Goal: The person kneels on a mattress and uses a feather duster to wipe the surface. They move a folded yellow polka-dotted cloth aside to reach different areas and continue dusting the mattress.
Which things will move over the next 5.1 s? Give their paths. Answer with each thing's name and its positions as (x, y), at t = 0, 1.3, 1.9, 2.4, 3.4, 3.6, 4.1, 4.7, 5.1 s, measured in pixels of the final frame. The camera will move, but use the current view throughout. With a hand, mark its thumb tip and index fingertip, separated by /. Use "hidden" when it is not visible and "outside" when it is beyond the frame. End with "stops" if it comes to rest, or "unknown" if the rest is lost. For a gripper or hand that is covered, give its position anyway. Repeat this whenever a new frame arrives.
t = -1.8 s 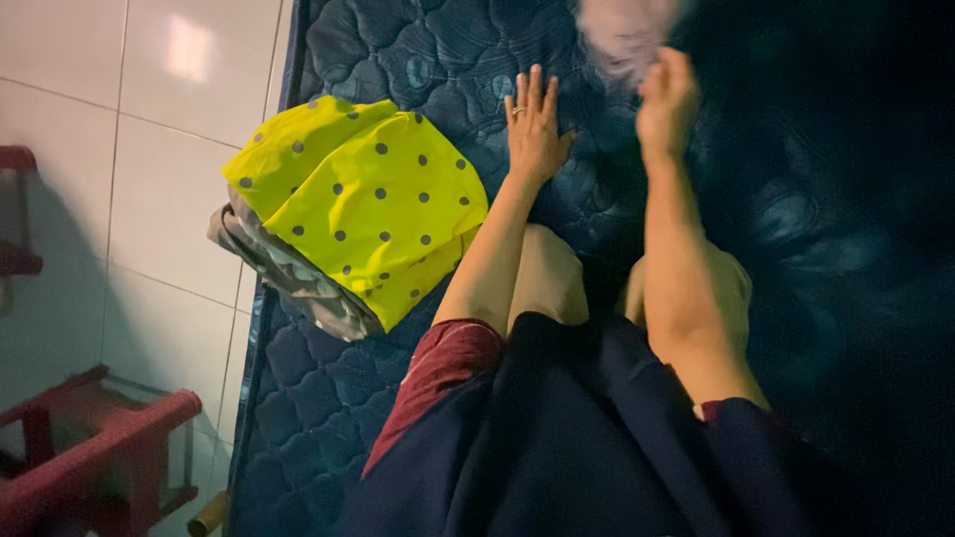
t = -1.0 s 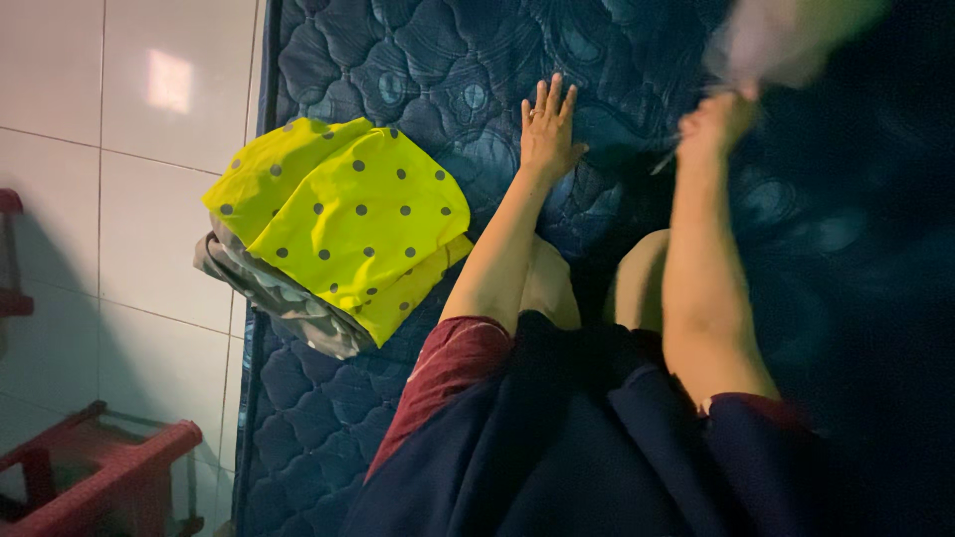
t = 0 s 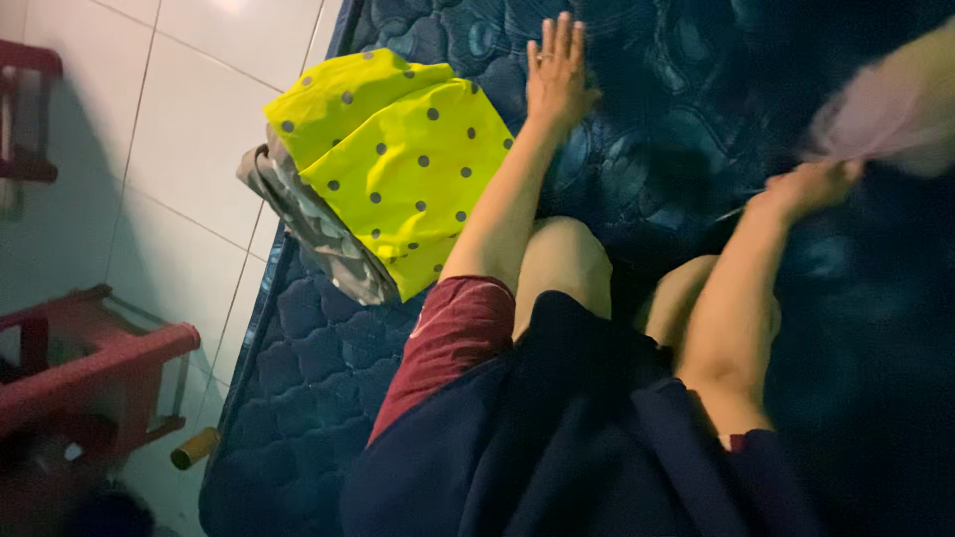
pastel feather duster: (888, 116) outside (384, 8) outside (339, 22) outside outside outside outside
left hand: (596, 93)/(577, 19) (502, 93)/(464, 24) (506, 71)/(479, 30) (495, 84)/(459, 11) (475, 56)/(442, 23) (481, 59)/(445, 13) (488, 68)/(437, 5) (528, 49)/outside (537, 49)/outside
right hand: (841, 163)/(846, 145) (658, 56)/(665, 38) (431, 18)/(419, 8) outside (400, 25)/(388, 18) (459, 4)/outside (762, 27)/(787, 5) outside outside

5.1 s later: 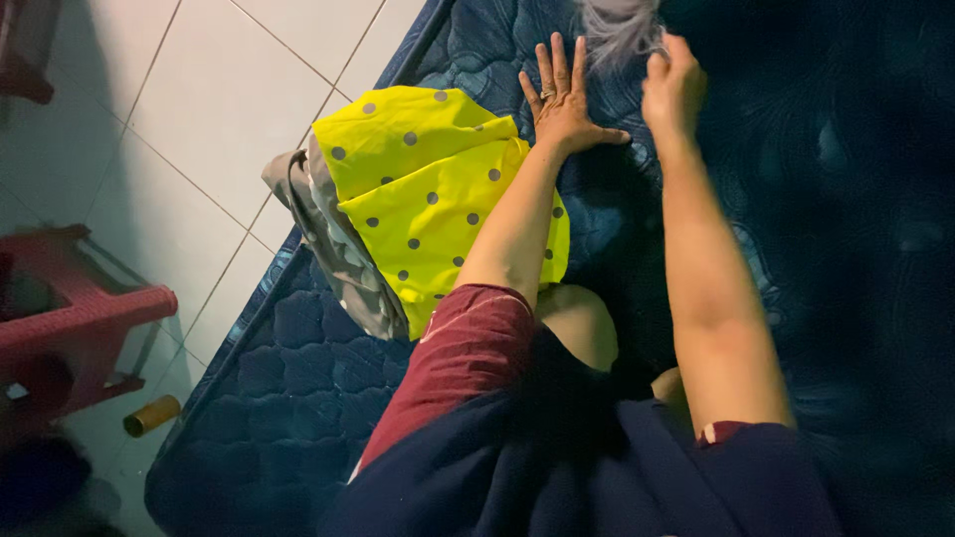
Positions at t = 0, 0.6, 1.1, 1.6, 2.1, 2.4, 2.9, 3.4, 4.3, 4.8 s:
pastel feather duster: (621, 24) (908, 34) outside outside outside outside outside outside (861, 37) (849, 53)
right hand: (660, 55)/(657, 33) (896, 83)/(914, 57) (580, 17)/outside (627, 17)/outside (727, 25)/outside (574, 25)/outside (763, 34)/outside (641, 48)/(642, 18) (809, 111)/(833, 83) (804, 117)/(823, 91)

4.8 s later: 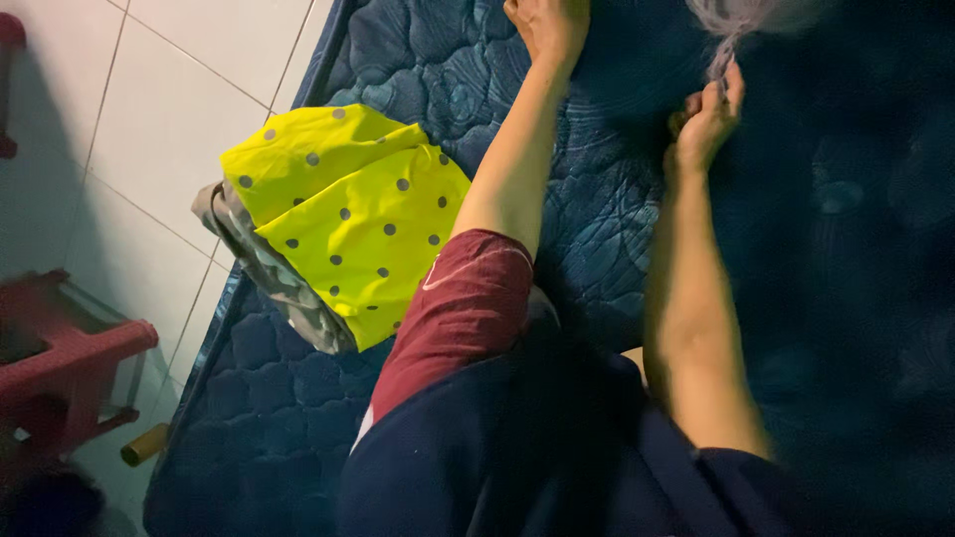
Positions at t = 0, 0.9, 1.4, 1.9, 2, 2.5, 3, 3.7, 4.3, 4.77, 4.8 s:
pastel feather duster: (746, 15) outside outside outside outside outside outside outside outside outside outside
right hand: (713, 84)/(730, 56) (717, 82)/(733, 51) (516, 56)/(507, 38) (597, 26)/outside (639, 24)/outside (465, 34)/(449, 15) outside outside outside outside outside

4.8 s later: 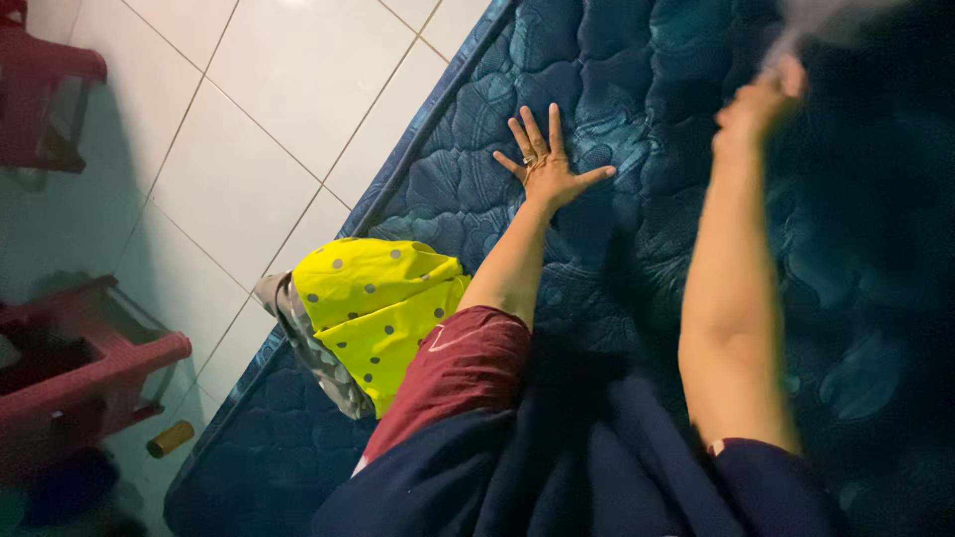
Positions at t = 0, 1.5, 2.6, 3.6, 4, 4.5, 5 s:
pastel feather duster: (824, 18) outside (653, 37) outside (628, 219) (874, 292) (954, 311)
left hand: (613, 175)/(549, 105) (600, 164)/(534, 97) (603, 164)/(544, 100) (672, 307)/(681, 256) (677, 323)/(683, 286) (687, 346)/(682, 299) (679, 365)/(682, 304)
right hand: (777, 74)/(781, 56) outside (631, 99)/(633, 73) (853, 312)/(864, 295) (664, 307)/(661, 288) (895, 388)/(918, 366) (865, 380)/(870, 358)

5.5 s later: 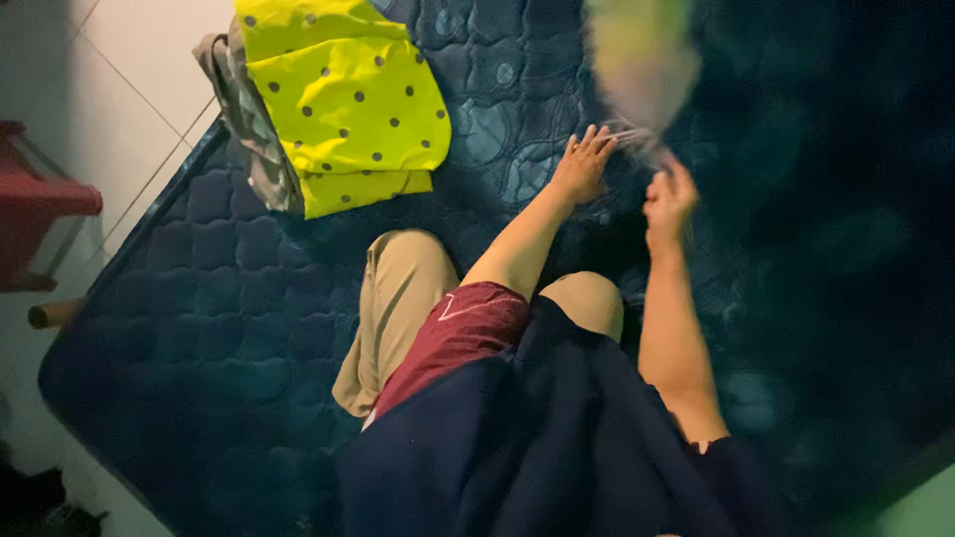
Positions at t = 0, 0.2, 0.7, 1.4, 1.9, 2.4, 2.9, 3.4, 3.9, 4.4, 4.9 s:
pastel feather duster: (643, 72) (793, 104) (758, 148) (729, 173) (731, 203) (726, 228) (729, 224) (736, 220) (802, 349) (761, 312) (726, 363)
left hand: (600, 188)/(614, 139) (582, 186)/(601, 143) (573, 209)/(588, 163) (555, 217)/(576, 172) (549, 226)/(584, 187) (571, 212)/(590, 188) (561, 218)/(588, 183) (563, 257)/(603, 221) (550, 312)/(601, 262) (542, 314)/(594, 264) (530, 322)/(585, 274)
right hand: (662, 178)/(667, 156) (734, 212)/(745, 192) (691, 213)/(698, 200) (662, 233)/(664, 226) (652, 249)/(646, 247) (644, 259)/(634, 260) (645, 258)/(638, 258) (649, 258)/(649, 254) (711, 387)/(731, 382) (670, 344)/(677, 334) (665, 425)/(672, 410)

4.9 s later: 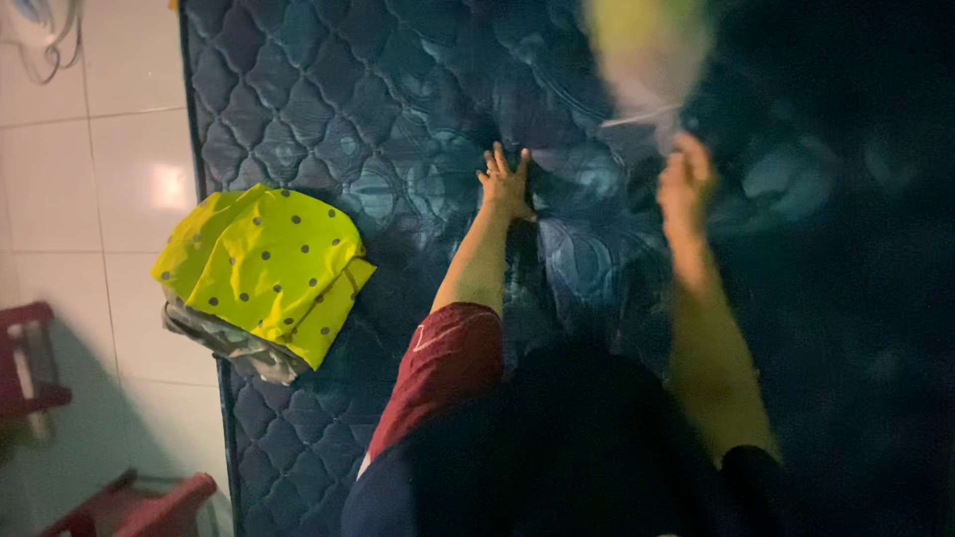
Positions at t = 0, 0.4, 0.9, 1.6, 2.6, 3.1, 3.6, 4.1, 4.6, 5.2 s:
pastel feather duster: (651, 57) (887, 141) (615, 88) (793, 154) (555, 178) (853, 213) (576, 164) (747, 215) (846, 239) (527, 201)
left hand: (532, 222)/(524, 148) (527, 219)/(525, 175) (580, 229)/(581, 184) (579, 263)/(579, 217) (578, 281)/(571, 234) (572, 281)/(568, 233) (566, 282)/(559, 234) (565, 289)/(557, 241) stops
right hand: (678, 152)/(676, 140) (823, 201)/(810, 193) (622, 173)/(617, 156) (767, 233)/(769, 219) (629, 267)/(623, 246) (807, 263)/(787, 254) (601, 246)/(595, 229) (727, 295)/(732, 270) (787, 288)/(774, 277) (594, 271)/(587, 251)

